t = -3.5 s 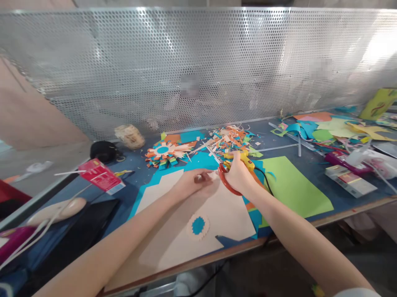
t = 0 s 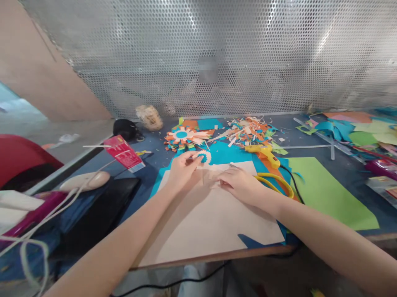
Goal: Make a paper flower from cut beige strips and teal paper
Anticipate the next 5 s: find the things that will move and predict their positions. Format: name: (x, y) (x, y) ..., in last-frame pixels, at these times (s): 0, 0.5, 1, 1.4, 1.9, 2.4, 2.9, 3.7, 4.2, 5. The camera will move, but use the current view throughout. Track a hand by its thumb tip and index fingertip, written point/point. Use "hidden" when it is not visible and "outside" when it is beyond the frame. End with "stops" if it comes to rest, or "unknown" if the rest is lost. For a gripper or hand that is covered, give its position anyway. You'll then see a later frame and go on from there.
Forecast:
serrated beige and teal paper flower center: (204, 158) (199, 155) (202, 158) (210, 166) (218, 177) (216, 178) (216, 177) (213, 183) stops
short beige paper strip: hidden hidden hidden (222, 156) (222, 165) (221, 168) (218, 166) (217, 168) (218, 167) (208, 170)
left hand: (203, 158)/(201, 160) (198, 155)/(196, 158) (200, 157)/(199, 160) (209, 164)/(208, 165) (219, 177)/(216, 173) (218, 175)/(215, 173) (220, 175)/(216, 164) (217, 173)/(218, 177) (215, 171)/(216, 159) (214, 172)/(215, 174)
right hand: (222, 185)/(214, 184) (217, 177)/(210, 161) (214, 178)/(211, 179) (223, 158)/(228, 150) (222, 169)/(224, 162) (227, 166)/(220, 164) (225, 167)/(222, 167) (224, 173)/(219, 169) (231, 166)/(223, 160) (257, 154)/(267, 152)

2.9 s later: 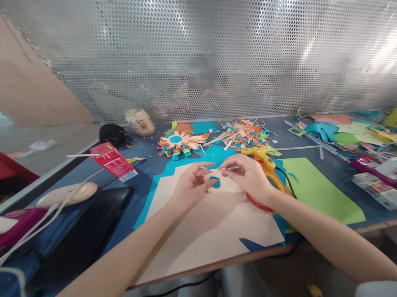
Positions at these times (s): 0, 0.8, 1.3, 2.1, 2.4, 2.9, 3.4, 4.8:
yellow hot glue gun: (259, 155) (259, 155) (259, 155) (256, 152) (259, 147) (263, 132) (248, 136) (232, 149)
short beige paper strip: (216, 171) (215, 173) (216, 171) (206, 174) (207, 169) (206, 168) (204, 166) (199, 162)
left hand: (219, 179)/(214, 168) (216, 178)/(216, 181) (213, 176)/(213, 163) (213, 177)/(213, 178) (208, 169)/(206, 171) (208, 168)/(206, 169) (204, 165)/(205, 168) (198, 161)/(196, 164)
right hand: (224, 172)/(221, 172) (223, 178)/(218, 174) (229, 169)/(221, 164) (253, 156)/(262, 154) (258, 150)/(263, 155) (258, 140)/(271, 136) (247, 149)/(259, 140) (241, 158)/(243, 154)

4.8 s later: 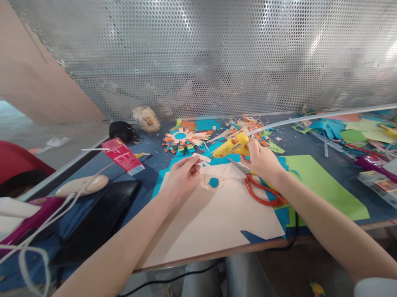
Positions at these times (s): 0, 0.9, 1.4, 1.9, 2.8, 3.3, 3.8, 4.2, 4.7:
yellow hot glue gun: (234, 145) (244, 146) (248, 146) (255, 148) (256, 151) stops
serrated beige and teal paper flower center: (213, 182) (213, 182) (213, 182) (213, 182) (213, 182) (214, 182) (215, 185) (215, 184) (218, 192)
short beige paper strip: (202, 158) (204, 157) (204, 157) (203, 158) (218, 169) (225, 162) stops
left hand: (201, 157)/(200, 159) (201, 156)/(200, 160) (201, 156)/(201, 160) (202, 157)/(202, 161) (219, 171)/(218, 172) (216, 179)/(212, 169) (215, 186)/(212, 177) (220, 190)/(215, 182) (221, 204)/(217, 185)

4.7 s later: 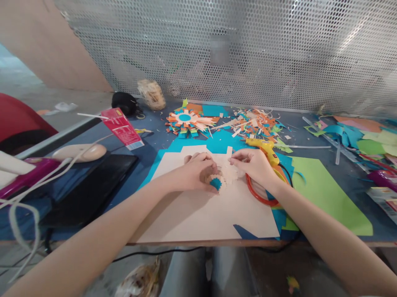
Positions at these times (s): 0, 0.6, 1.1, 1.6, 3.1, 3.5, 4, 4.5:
serrated beige and teal paper flower center: (216, 182) (215, 167) (219, 168) (219, 166) (218, 156) (219, 157) (217, 161) (216, 163)
left hand: (217, 195)/(216, 175) (218, 167)/(213, 163) (222, 168)/(215, 164) (222, 165)/(213, 161) (212, 160)/(209, 164) (212, 160)/(209, 165) (212, 162)/(209, 165) (219, 163)/(211, 162)
right hand: (230, 161)/(230, 163) (233, 156)/(231, 158) (230, 159)/(229, 160) (228, 160)/(228, 160) (234, 171)/(223, 165) (230, 170)/(223, 165) (228, 169)/(223, 166) (227, 165)/(226, 166)

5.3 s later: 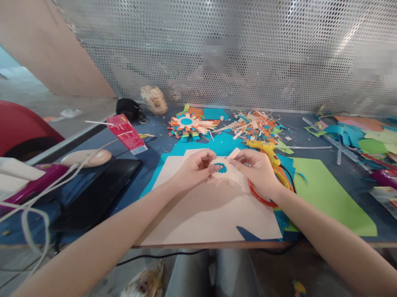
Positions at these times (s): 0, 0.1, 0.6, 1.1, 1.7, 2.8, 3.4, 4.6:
yellow hot glue gun: (265, 148) (265, 148) (265, 148) (265, 148) (265, 148) (270, 129) (251, 130) (248, 131)
serrated beige and teal paper flower center: (220, 167) (221, 166) (221, 164) (220, 161) (220, 158) (210, 150) (203, 146) (197, 145)
short beige paper strip: (233, 155) (234, 155) (232, 179) (227, 173) (232, 173) (227, 154) (219, 146) (214, 143)
left hand: (224, 166)/(215, 163) (222, 166)/(215, 163) (214, 165)/(216, 169) (215, 164)/(215, 162) (220, 160)/(219, 149) (212, 151)/(207, 148) (204, 148)/(199, 147) (199, 146)/(191, 144)
right hand: (231, 161)/(232, 165) (230, 161)/(231, 164) (231, 168)/(223, 163) (235, 164)/(224, 166) (239, 160)/(229, 156) (268, 136)/(277, 139) (251, 146)/(263, 135) (253, 146)/(258, 141)

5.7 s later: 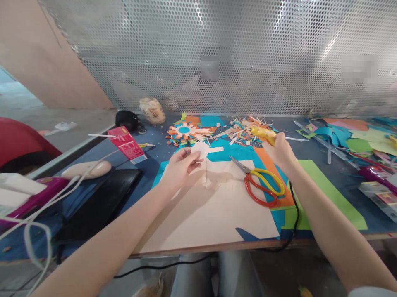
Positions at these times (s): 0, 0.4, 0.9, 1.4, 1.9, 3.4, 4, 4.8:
yellow hot glue gun: (264, 134) (258, 147) (257, 150) (262, 153) stops
serrated beige and teal paper flower center: (200, 151) (200, 152) (203, 153) (214, 165) (216, 166) (215, 165) (218, 168) (221, 174)
short beige paper strip: (216, 149) (216, 151) (219, 154) (225, 179) (222, 179) (220, 176) (222, 176) (226, 164)
left hand: (201, 153)/(197, 152) (201, 153)/(196, 153) (204, 155)/(199, 153) (214, 163)/(210, 160) (217, 164)/(213, 161) (217, 166)/(211, 160) (218, 170)/(213, 167) (216, 182)/(217, 185)
right hand: (265, 143)/(270, 141) (259, 153)/(268, 150) (253, 150)/(261, 144) (228, 180)/(232, 181) (224, 182)/(244, 185) (227, 174)/(232, 180) (229, 172)/(234, 179) (230, 161)/(232, 171)

